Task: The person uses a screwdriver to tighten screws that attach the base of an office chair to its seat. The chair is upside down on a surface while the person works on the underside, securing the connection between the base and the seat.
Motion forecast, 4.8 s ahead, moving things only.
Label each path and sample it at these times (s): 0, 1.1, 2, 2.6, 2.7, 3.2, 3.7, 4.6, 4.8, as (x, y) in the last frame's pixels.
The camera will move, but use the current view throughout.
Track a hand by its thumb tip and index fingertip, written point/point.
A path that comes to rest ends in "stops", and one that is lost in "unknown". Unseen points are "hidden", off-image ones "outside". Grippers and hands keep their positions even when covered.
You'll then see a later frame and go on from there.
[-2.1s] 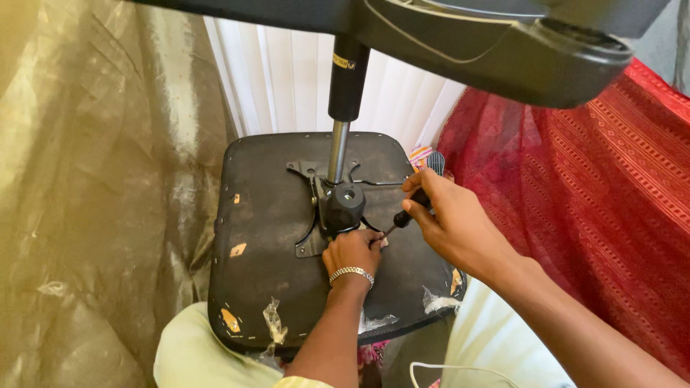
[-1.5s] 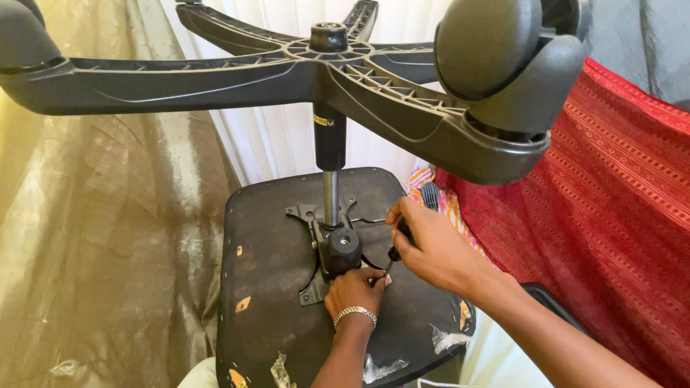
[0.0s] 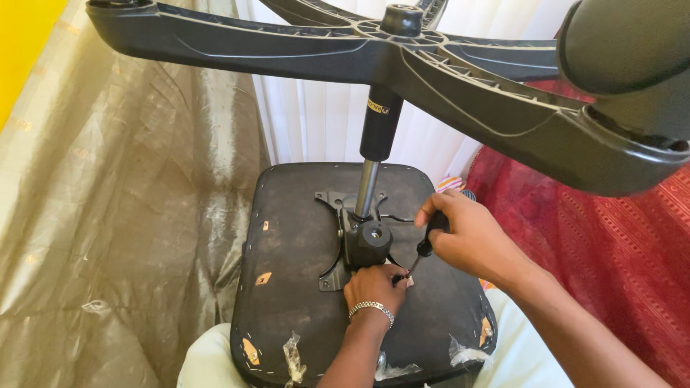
left hand: (410, 280)/(404, 274) (403, 280)/(399, 273) (402, 279)/(397, 275) (395, 277)/(401, 270) stops
right hand: (437, 232)/(423, 221) (434, 220)/(452, 218) (430, 242)/(423, 229) (421, 216)/(420, 202) (428, 204)/(442, 185) (438, 233)/(435, 218) (430, 223)/(430, 219) (428, 204)/(450, 212) (430, 222)/(429, 215)

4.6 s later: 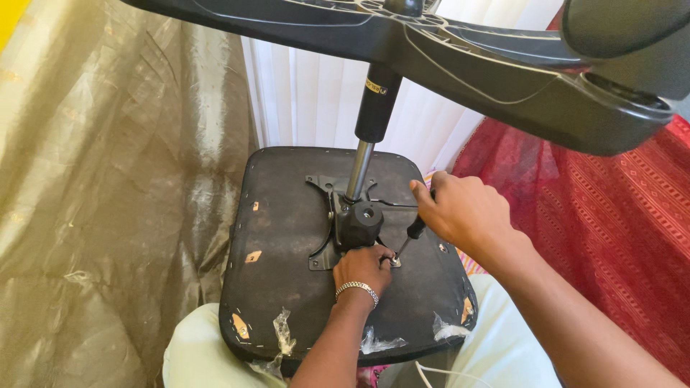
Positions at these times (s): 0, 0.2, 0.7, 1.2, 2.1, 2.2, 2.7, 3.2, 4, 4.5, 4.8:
black-handled screwdriver: (417, 226) (419, 226) (418, 225) (413, 228) (430, 192) (433, 189) (465, 187) (429, 208) (421, 226) stops
right hand: (421, 190)/(442, 198) (423, 207)/(422, 200) (429, 210)/(420, 200) (413, 196)/(416, 186) (455, 104)/(432, 137) (467, 106)/(438, 131) (541, 102)/(486, 120) (440, 197)/(446, 169) (425, 218)/(431, 192) (428, 218)/(435, 193) (431, 217)/(438, 193)

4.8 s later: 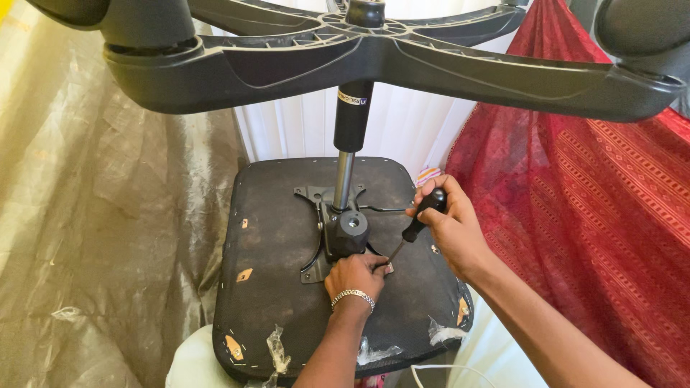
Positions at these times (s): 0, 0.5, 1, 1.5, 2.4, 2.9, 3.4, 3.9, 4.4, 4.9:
black-handled screwdriver: (415, 227) (414, 227) (407, 226) (406, 225) (412, 228) (408, 226) (406, 224) (455, 275) (438, 293) (437, 291)
right hand: (420, 218)/(425, 193) (416, 211)/(420, 190) (426, 215)/(412, 190) (418, 198)/(419, 175) (414, 206)/(415, 177) (413, 198)/(418, 184) (408, 203)/(403, 188) (409, 249)/(404, 239) (398, 262)/(399, 253) (399, 260)/(401, 254)

